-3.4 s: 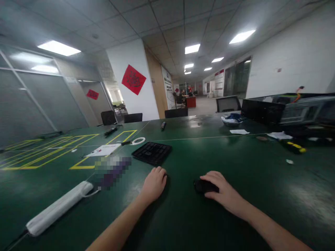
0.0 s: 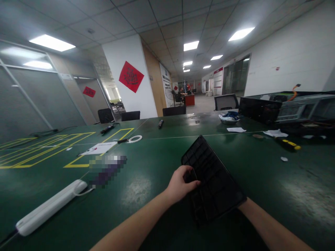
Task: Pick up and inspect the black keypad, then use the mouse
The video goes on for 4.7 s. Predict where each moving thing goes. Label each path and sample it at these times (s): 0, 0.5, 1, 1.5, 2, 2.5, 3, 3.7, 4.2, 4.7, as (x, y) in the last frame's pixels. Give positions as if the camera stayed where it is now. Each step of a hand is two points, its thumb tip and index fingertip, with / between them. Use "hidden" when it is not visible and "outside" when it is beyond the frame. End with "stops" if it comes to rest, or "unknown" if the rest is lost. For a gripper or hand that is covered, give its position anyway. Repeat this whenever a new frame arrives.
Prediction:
black keypad tray: (212, 179) (209, 178) (210, 179) (210, 178) (210, 179) (210, 179) (210, 181) (148, 147) stops
black computer mouse: hidden hidden hidden hidden hidden hidden hidden (200, 176) (200, 178) (219, 155)
left hand: (199, 183)/(194, 171) (173, 162)/(172, 164) (188, 177)/(191, 173) (191, 176)/(194, 176) (192, 175)/(193, 176) (186, 171)/(187, 170) (198, 185)/(194, 174) (152, 147)/(145, 150) (156, 166)/(153, 166) (157, 173)/(155, 174)

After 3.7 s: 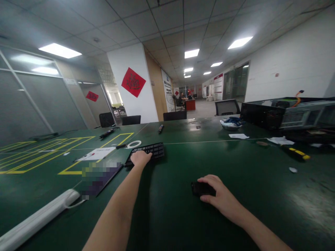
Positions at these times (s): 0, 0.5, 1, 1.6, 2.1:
black computer mouse: (203, 188) (203, 190) (223, 164) (295, 179) hidden
left hand: (152, 154)/(144, 156) (155, 175)/(152, 175) (155, 183)/(153, 183) (155, 182)/(152, 182) (149, 181)/(143, 192)
right hand: (204, 197)/(199, 182) (204, 198)/(199, 182) (223, 171)/(222, 159) (292, 177)/(304, 165) unknown

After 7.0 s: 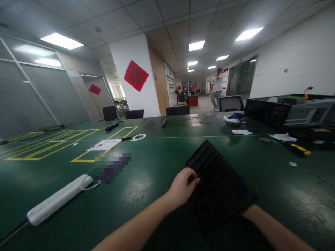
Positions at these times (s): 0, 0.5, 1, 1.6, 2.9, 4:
black keypad tray: (218, 187) (218, 186) (202, 170) (162, 147) stops
black computer mouse: hidden hidden hidden (207, 183) (315, 181) (213, 168)
left hand: (197, 181)/(198, 180) (195, 177)/(194, 174) (188, 170)/(184, 166) (161, 145)/(154, 147) (154, 168)/(153, 170) (144, 150)/(144, 153)

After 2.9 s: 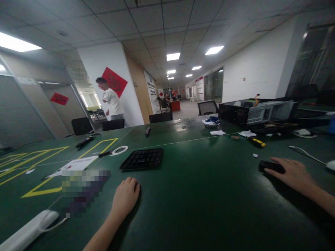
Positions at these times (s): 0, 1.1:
black computer mouse: (271, 167) (196, 173)
left hand: (139, 184)/(137, 186) (126, 166)/(126, 169)
right hand: (267, 168)/(269, 160) (196, 177)/(194, 168)

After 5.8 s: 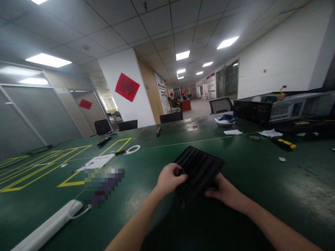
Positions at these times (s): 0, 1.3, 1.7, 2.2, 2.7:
black keypad tray: (197, 172) (151, 161) (151, 161) (151, 161) (155, 161)
black computer mouse: hidden (241, 155) (286, 169) (276, 166) (210, 180)
left hand: (184, 176)/(180, 172) (152, 189)/(152, 189) (152, 189)/(152, 189) (147, 190)/(142, 199) (148, 161)/(145, 165)

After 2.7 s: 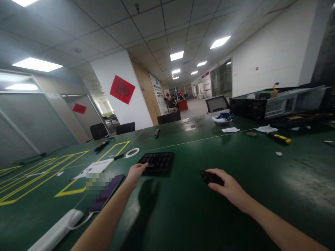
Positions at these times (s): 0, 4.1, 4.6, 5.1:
black keypad tray: (155, 163) (218, 192) (218, 193) (201, 180)
left hand: (148, 164)/(145, 169) (197, 190)/(200, 190) (201, 193)/(196, 185) (186, 182)/(182, 179)

